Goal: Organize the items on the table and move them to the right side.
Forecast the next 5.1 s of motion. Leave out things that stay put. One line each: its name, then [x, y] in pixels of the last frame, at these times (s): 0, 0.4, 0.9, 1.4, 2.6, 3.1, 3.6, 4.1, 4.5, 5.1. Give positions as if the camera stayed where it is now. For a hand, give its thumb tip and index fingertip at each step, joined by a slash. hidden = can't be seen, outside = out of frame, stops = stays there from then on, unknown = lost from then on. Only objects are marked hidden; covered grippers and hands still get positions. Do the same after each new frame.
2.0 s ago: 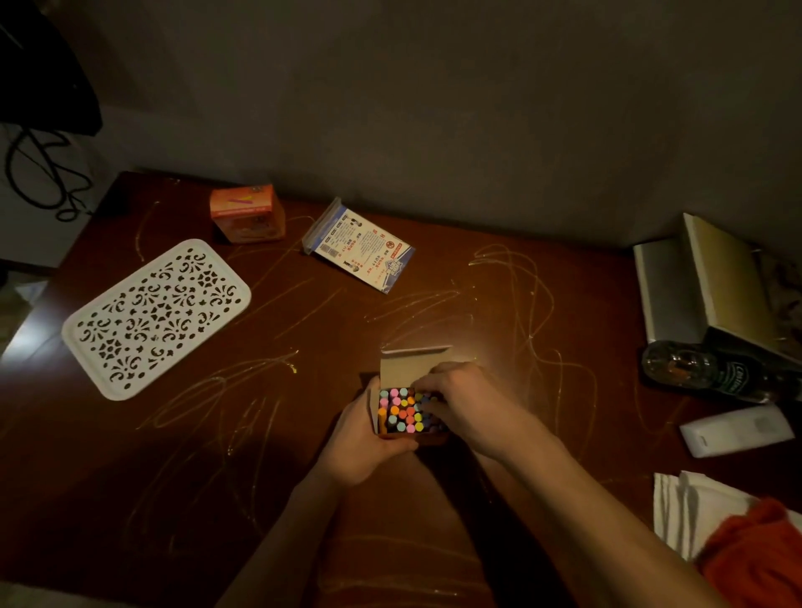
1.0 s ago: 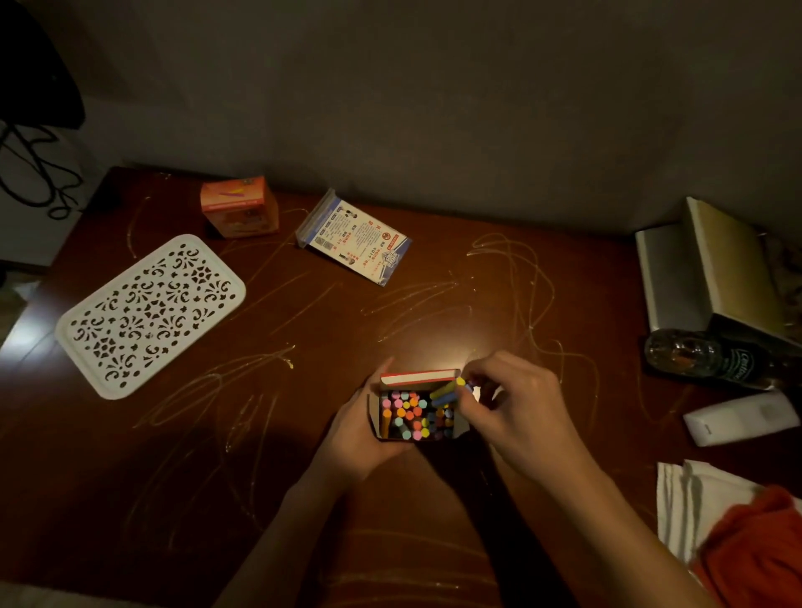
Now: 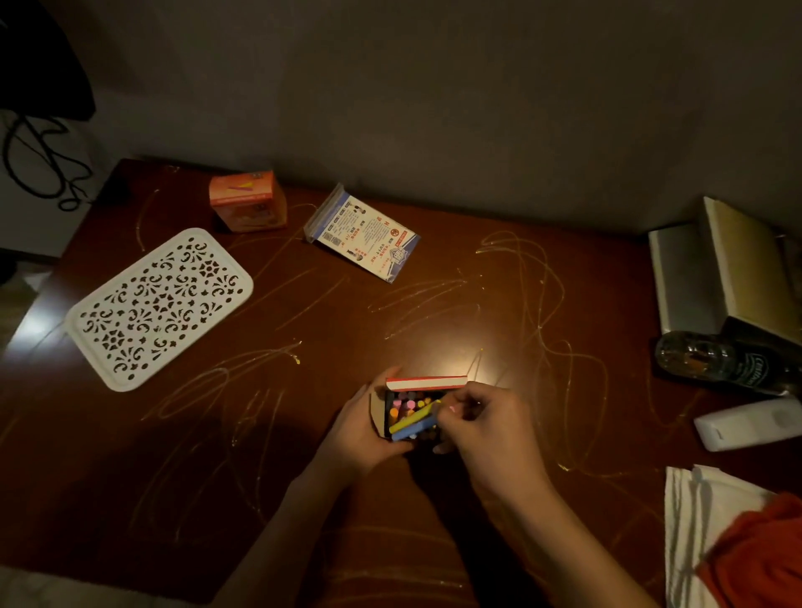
orange chalk box: [420, 411] [407, 403] [419, 387] [419, 383] [432, 386] [439, 395] stops
yellow and blue chalk sticks: [415, 421] [402, 405] [391, 412] [394, 394] [395, 378] [410, 400] [402, 394] [397, 390] [407, 391] hidden
left hand: [419, 447]/[400, 368] [429, 443]/[420, 378] [420, 422]/[414, 378] [417, 421]/[410, 369] [399, 375]/[395, 362] [419, 409]/[410, 367] [400, 405]/[410, 387] [409, 403]/[403, 374] [409, 404]/[402, 376] [392, 382]/[372, 338]
right hand: [440, 408]/[436, 410] [411, 379]/[407, 381] [387, 421]/[385, 408] [392, 412]/[391, 402] [482, 379]/[466, 384] [487, 387]/[471, 393] [490, 388]/[473, 394] [491, 388]/[475, 393] [492, 389]/[477, 394] [490, 386]/[474, 400]

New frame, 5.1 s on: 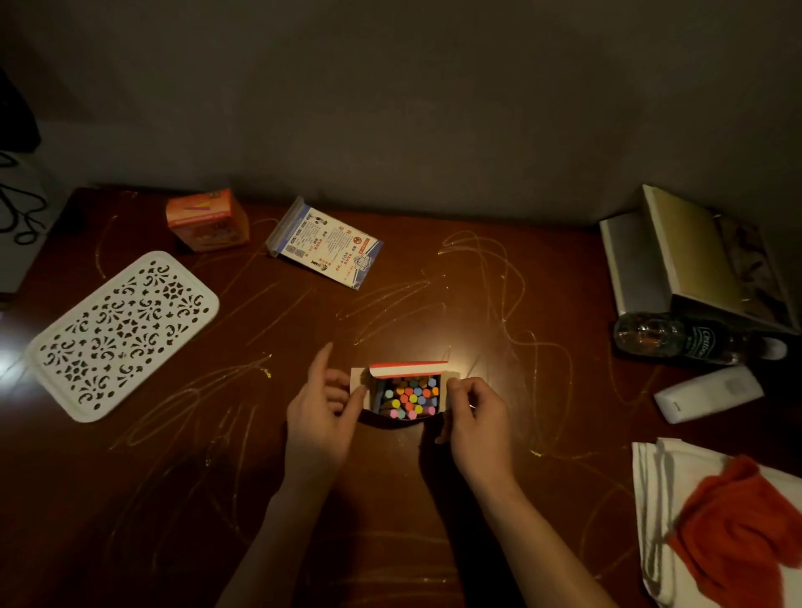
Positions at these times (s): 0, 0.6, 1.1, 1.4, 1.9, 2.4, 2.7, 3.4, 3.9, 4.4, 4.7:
orange chalk box: [409, 396] [408, 395] [402, 405] [402, 405] [402, 407] [400, 411] [399, 409] [393, 411] [508, 398] [654, 387] [653, 387]
left hand: [360, 386]/[338, 344] [384, 387]/[359, 341] [403, 395]/[393, 357] [392, 393]/[375, 355] [357, 366]/[381, 372] [377, 373]/[373, 378] [396, 383]/[392, 373] [407, 405]/[408, 395] [492, 374]/[496, 358] [645, 368]/[649, 334] [590, 328]/[575, 295]
right hand: [455, 380]/[442, 396] [450, 372]/[445, 387] [410, 398]/[421, 357] [413, 393]/[421, 364] [452, 365]/[416, 379] [426, 372]/[425, 378] [427, 365]/[415, 368] [412, 392]/[413, 371] [525, 396]/[528, 372] [663, 387]/[677, 362] [639, 345]/[651, 326]

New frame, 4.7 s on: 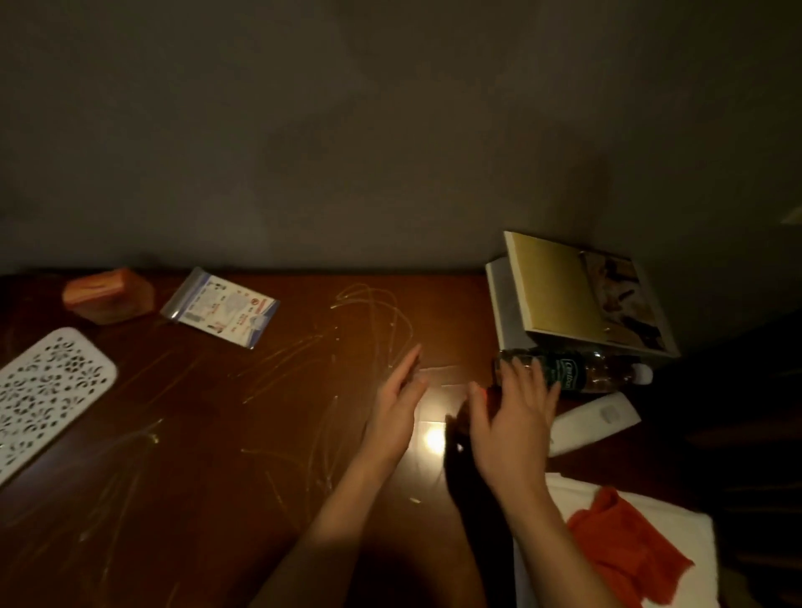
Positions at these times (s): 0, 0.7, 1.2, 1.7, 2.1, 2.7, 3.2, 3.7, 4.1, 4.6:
left hand: [427, 372]/[421, 341] [494, 448]/[502, 421] [495, 436]/[496, 424] [509, 410]/[515, 403] [509, 408]/[513, 405] [512, 416]/[525, 395] [510, 421]/[520, 407] [498, 424]/[510, 399] [487, 417]/[491, 377] [501, 409]/[501, 394]
right hand: [481, 384]/[501, 363] [528, 444]/[522, 451] [523, 445]/[516, 457] [548, 412]/[542, 424] [542, 415]/[538, 419] [534, 415]/[540, 421] [520, 428]/[525, 403] [522, 430]/[543, 409] [519, 428]/[541, 401] [518, 416]/[524, 409]

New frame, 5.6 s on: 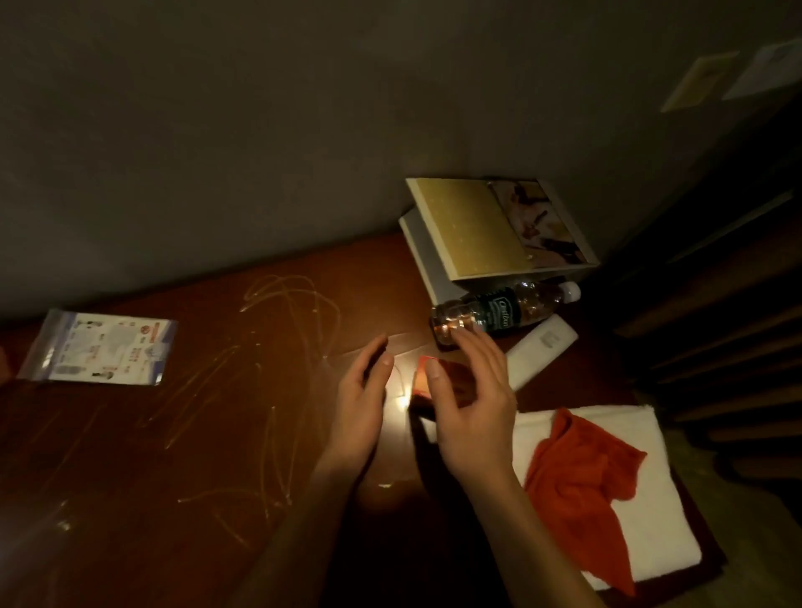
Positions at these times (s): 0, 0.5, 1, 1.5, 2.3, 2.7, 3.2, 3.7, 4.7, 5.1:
orange chalk box: hidden outside outside outside [536, 346] [520, 354] stops
white perforated plastic lid: hidden outside outside outside outside outside outside outside [63, 384] [337, 275]
left hand: [391, 353]/[388, 330] [34, 403]/outside outside outside [532, 348]/[525, 313] [448, 344]/[438, 305] [16, 413]/outside outside outside [283, 277]/[216, 246]
right hand: [434, 359]/[452, 327] [73, 398]/[130, 329] outside outside [538, 367]/[553, 324] [478, 366]/[517, 298] [78, 438]/[128, 332] outside [28, 414]/[67, 335] [372, 297]/[433, 229]

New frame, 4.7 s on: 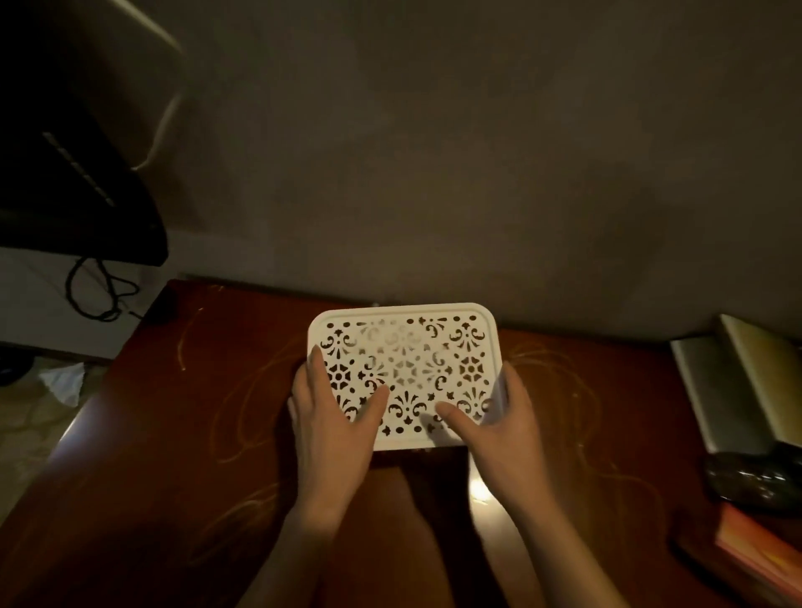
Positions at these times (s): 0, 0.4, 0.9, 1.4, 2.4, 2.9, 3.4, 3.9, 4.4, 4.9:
white perforated plastic lid: [403, 375] [682, 389] outside [797, 446] outside stops
white and blue printed packet: [405, 354] [405, 354] [405, 354] [405, 354] [405, 354] [412, 354] [492, 386] outside outside outside
left hand: [398, 382]/[325, 338] [714, 391]/[634, 334] outside/[781, 360] outside/[767, 388] [469, 384]/[432, 359] [372, 343]/[372, 333] [449, 384]/[450, 366] outside/[799, 423] outside outside
right hand: [451, 406]/[492, 356] outside outside outside [512, 421]/[547, 373] [431, 374]/[457, 359] [492, 414]/[542, 380] outside outside outside

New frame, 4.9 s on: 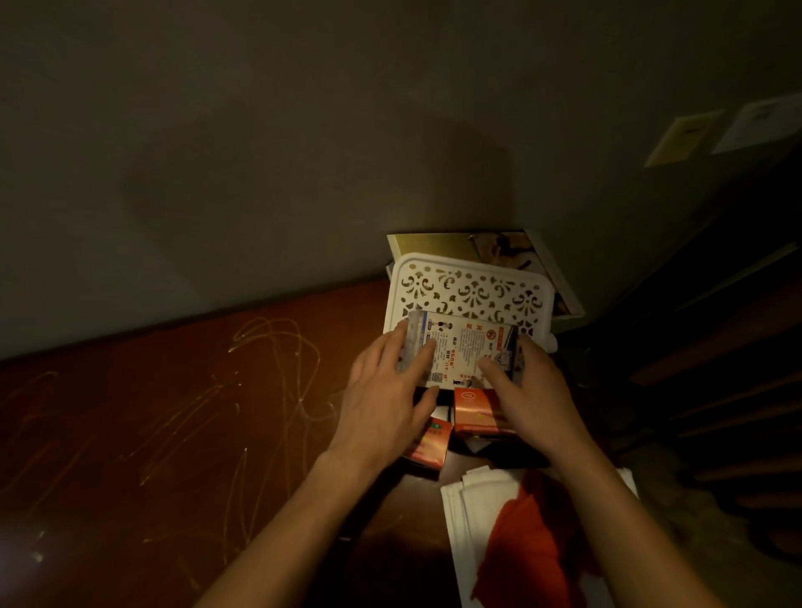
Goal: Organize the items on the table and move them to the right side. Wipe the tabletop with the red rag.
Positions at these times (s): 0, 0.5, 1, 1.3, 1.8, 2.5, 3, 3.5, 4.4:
red rag: [533, 545] [533, 545] [533, 545] [554, 570] [471, 572] outside outside outside [167, 560]
left hand: [438, 381]/[428, 329] [438, 435]/[413, 369] [524, 563]/[491, 493] [540, 536]/[515, 523] [427, 554]/[422, 516] outside outside outside [73, 527]/[75, 510]
right hand: [483, 357]/[492, 328] [513, 420]/[529, 380] [560, 579]/[595, 512] [584, 559]/[631, 530] [550, 504]/[527, 541] outside outside [45, 573]/[97, 535] [255, 463]/[266, 456]

